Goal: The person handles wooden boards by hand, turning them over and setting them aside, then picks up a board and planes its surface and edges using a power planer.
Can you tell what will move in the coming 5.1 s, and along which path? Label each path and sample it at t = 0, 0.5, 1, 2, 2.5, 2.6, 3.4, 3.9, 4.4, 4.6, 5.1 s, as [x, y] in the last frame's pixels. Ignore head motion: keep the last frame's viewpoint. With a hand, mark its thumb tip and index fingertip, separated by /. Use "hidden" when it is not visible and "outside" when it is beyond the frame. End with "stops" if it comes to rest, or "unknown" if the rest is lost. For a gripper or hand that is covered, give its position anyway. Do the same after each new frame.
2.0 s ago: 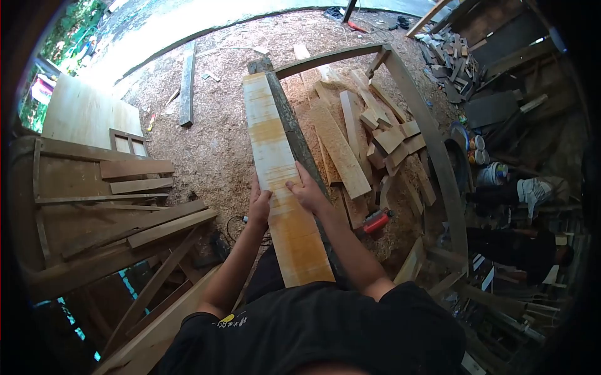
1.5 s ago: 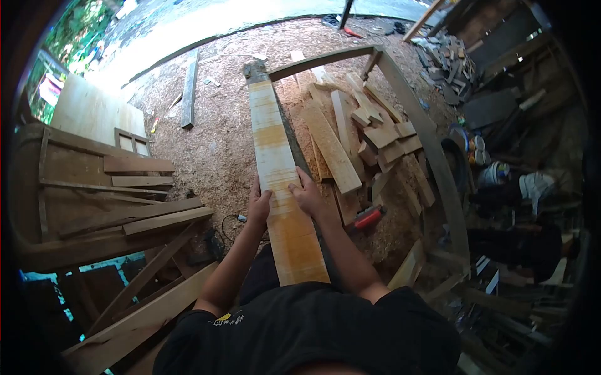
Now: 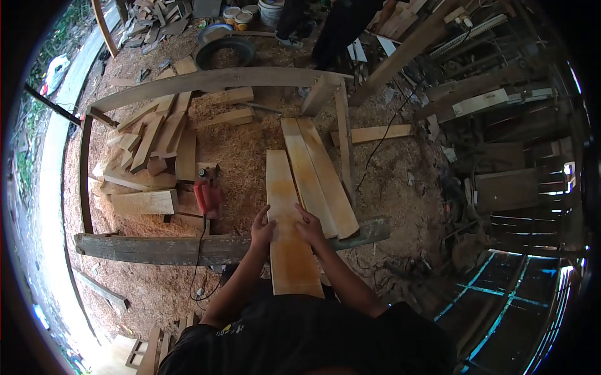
pale board with orange stains: [285, 217] [280, 191] [282, 183] [282, 191] [284, 190] [285, 188] [284, 186] stops
left hand: [275, 222]/[268, 205] [272, 186]/[271, 175] [273, 173]/[271, 167] [282, 203]/[275, 195] [290, 215]/[281, 203] [295, 221]/[288, 209] [309, 229]/[300, 221] [307, 224]/[301, 215] [303, 218]/[291, 209] [310, 220]/[294, 209] [311, 220]/[300, 209]
right hand: [295, 222]/[295, 203] [291, 187]/[291, 169] [289, 175]/[290, 162] [327, 211]/[331, 203] [336, 217]/[340, 209] [338, 218]/[341, 211] [345, 219]/[344, 215] [344, 219]/[343, 216] stops

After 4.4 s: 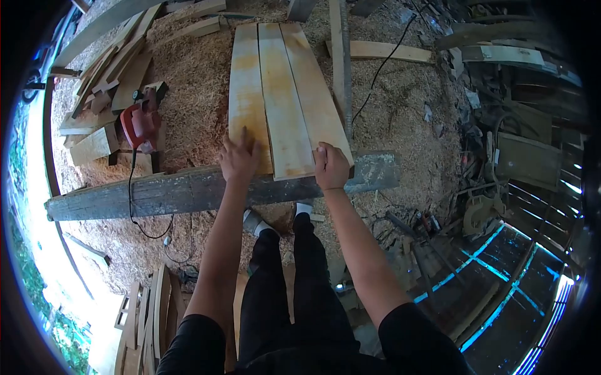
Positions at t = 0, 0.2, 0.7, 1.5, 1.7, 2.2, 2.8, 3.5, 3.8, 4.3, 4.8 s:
left hand: [258, 144]/[239, 130] [266, 147]/[242, 128] [268, 146]/[253, 128] [270, 148]/[256, 132] [270, 150]/[256, 133] [270, 153]/[255, 137] [267, 147]/[257, 132] [266, 146]/[256, 130] [266, 145]/[256, 130] [267, 143]/[257, 126] [270, 141]/[258, 123]
right hand: [322, 148]/[322, 145] [320, 150]/[321, 146] [319, 151]/[320, 148] [321, 151]/[321, 151] [321, 152]/[321, 151] [321, 152]/[321, 152] [317, 148]/[320, 138] [339, 162]/[336, 156] [340, 150]/[338, 144] [336, 136]/[337, 131] [334, 134]/[332, 131]

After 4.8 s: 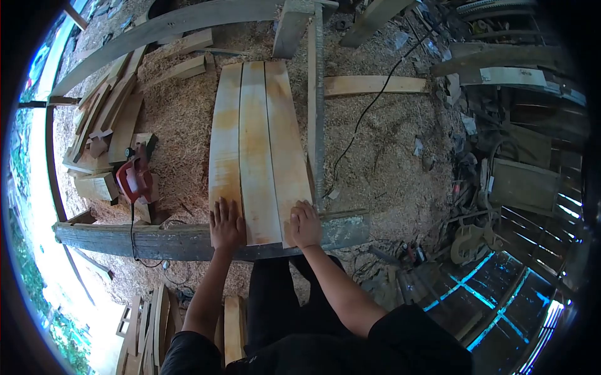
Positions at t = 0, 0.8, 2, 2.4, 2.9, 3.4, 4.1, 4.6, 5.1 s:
long plain tan board: [373, 83] [373, 83] [373, 83] [373, 83] [373, 83] [374, 87] [392, 101] [434, 120] [471, 162]
left hand: [240, 218]/[230, 200] [313, 227]/[302, 212] [421, 156]/[421, 145] [406, 110]/[402, 100] [380, 89]/[376, 77] [367, 89]/[363, 72] [390, 101]/[387, 82] [438, 115]/[439, 96] [481, 180]/[490, 153]
right hand: [294, 214]/[295, 209] [388, 204]/[379, 198] [453, 169]/[454, 164] [436, 109]/[438, 103] [397, 86]/[398, 76] [388, 88]/[387, 73] [412, 98]/[410, 89] [454, 129]/[457, 114] [498, 185]/[505, 163]

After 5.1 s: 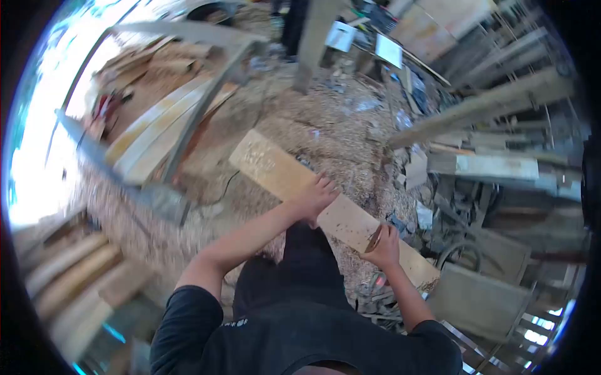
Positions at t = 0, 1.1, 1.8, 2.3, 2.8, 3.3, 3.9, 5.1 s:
long plain tan board: [333, 212] [198, 227] [196, 221] [188, 212] [201, 204] [181, 218] [73, 256] [31, 216]
left hand: [313, 224]/[338, 189] [175, 248]/[176, 211] [156, 224]/[136, 219] [156, 214]/[157, 215] [171, 207]/[172, 212] [159, 230]/[157, 231] [56, 284]/[51, 283] unknown
right hand: [363, 254]/[384, 224] [224, 248]/[221, 211] [206, 239]/[214, 217] [213, 221]/[215, 200] [222, 211]/[226, 197] [208, 224]/[204, 195] [115, 257]/[87, 216] [66, 205]/[68, 177]

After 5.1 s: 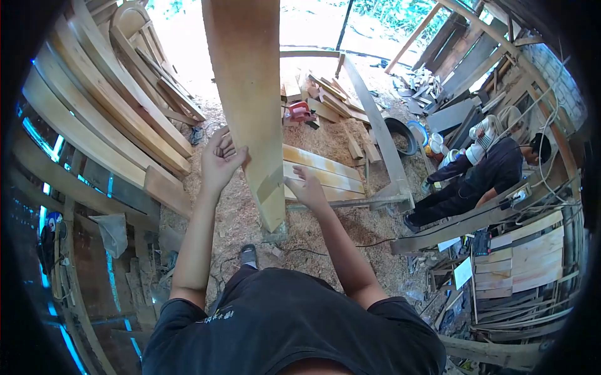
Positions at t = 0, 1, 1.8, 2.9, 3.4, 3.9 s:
long plain tan board: [258, 141] [214, 152] [179, 141] [228, 101] [257, 88] [256, 73]
left hand: [246, 149]/[235, 126] [214, 190]/[197, 174] [175, 163]/[170, 149] [219, 123]/[215, 104] [247, 90]/[246, 84] [250, 77]/[249, 74]
right hand: [283, 181]/[296, 167] [248, 175]/[250, 151] [195, 156]/[195, 142] [236, 113]/[238, 99] [266, 90]/[270, 88] [255, 71]/[264, 70]

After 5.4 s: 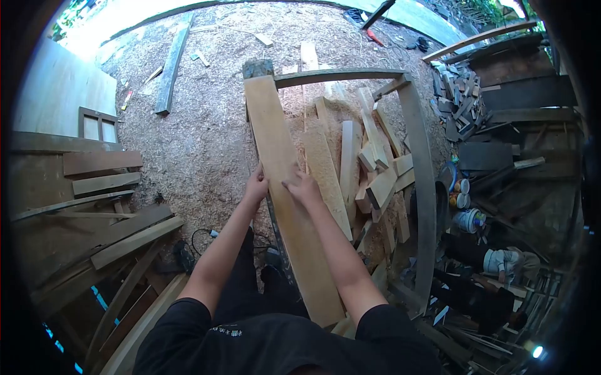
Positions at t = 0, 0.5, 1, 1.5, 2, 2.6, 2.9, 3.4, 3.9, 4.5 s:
long plain tan board: [284, 183] [280, 188] [277, 183] [276, 183] [276, 183] [272, 207] stops
red power planer: [353, 267] [353, 267] [353, 267] [353, 267] [353, 267] [353, 267] [353, 267] [347, 268] [346, 268] [345, 288]
left hand: [269, 181]/[263, 161] [267, 181]/[261, 166] [267, 183]/[260, 167] [266, 184]/[260, 168] [266, 183]/[262, 170] [267, 227]/[266, 216] [286, 272]/[281, 263] [302, 294]/[295, 290] [302, 294]/[298, 293] [300, 299]/[299, 300]
right hand: [283, 184]/[297, 173] [284, 184]/[291, 178] [281, 184]/[288, 172] [282, 186]/[288, 173] [283, 186]/[288, 171] [324, 243]/[329, 235] [351, 281]/[354, 278] [352, 268]/[352, 267] [356, 264]/[355, 266] [354, 289]/[353, 290]

